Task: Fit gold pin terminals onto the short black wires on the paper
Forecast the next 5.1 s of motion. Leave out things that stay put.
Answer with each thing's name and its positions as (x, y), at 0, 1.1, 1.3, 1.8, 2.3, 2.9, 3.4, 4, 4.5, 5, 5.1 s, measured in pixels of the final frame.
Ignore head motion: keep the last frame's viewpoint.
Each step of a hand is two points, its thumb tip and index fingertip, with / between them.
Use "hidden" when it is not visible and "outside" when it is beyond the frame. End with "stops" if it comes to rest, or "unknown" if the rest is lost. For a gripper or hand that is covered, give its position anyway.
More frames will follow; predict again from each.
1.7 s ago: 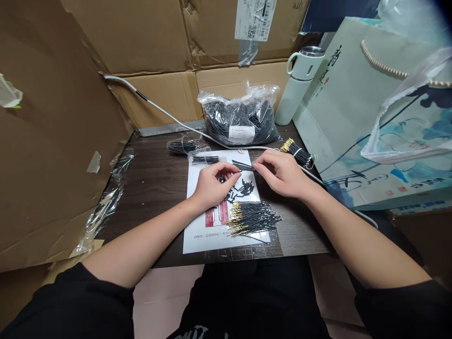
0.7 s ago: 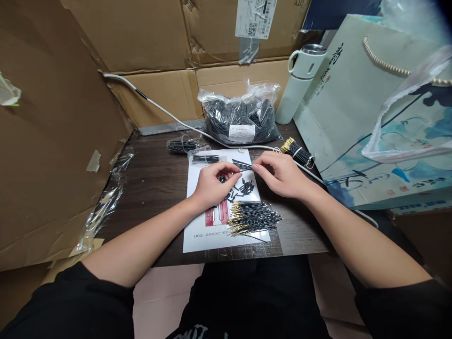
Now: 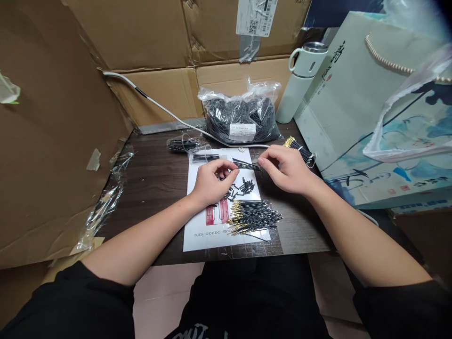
short black wire: (257, 165) (257, 167) (256, 167) (256, 167) (252, 167) (251, 168) stops
right hand: (259, 160)/(262, 167) (259, 161)/(261, 168) (258, 162)/(262, 169) (259, 162)/(260, 169) (256, 166)/(257, 171) (255, 168)/(256, 172) stops

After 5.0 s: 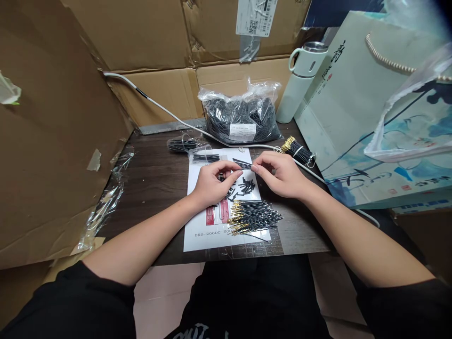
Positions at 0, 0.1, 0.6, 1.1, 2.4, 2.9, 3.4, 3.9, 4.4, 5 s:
left hand: (243, 172)/(241, 170) (243, 173)/(241, 170) (243, 173)/(241, 171) (243, 174)/(241, 171) (238, 180)/(241, 182) (237, 182)/(237, 185) (235, 181)/(236, 184) (238, 182)/(238, 185) stops
right hand: (253, 167)/(256, 173) (253, 168)/(255, 173) (253, 168)/(255, 174) (253, 168)/(255, 173) (254, 195)/(256, 198) (255, 199)/(257, 202) (252, 198)/(255, 199) (251, 196)/(256, 198) (251, 198)/(255, 198) (257, 194)/(261, 197)

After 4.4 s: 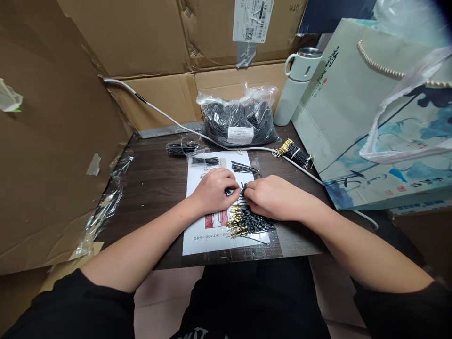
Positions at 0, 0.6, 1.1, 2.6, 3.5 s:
short black wire: hidden hidden (254, 185) (248, 176) (249, 172)
left hand: (237, 189)/(238, 192) (236, 187)/(237, 190) (236, 186)/(236, 188) (239, 177)/(242, 178) (240, 178)/(241, 175)
right hand: (251, 200)/(254, 200) (256, 196)/(260, 200) (260, 185)/(255, 188) (256, 178)/(254, 180) (257, 175)/(254, 177)

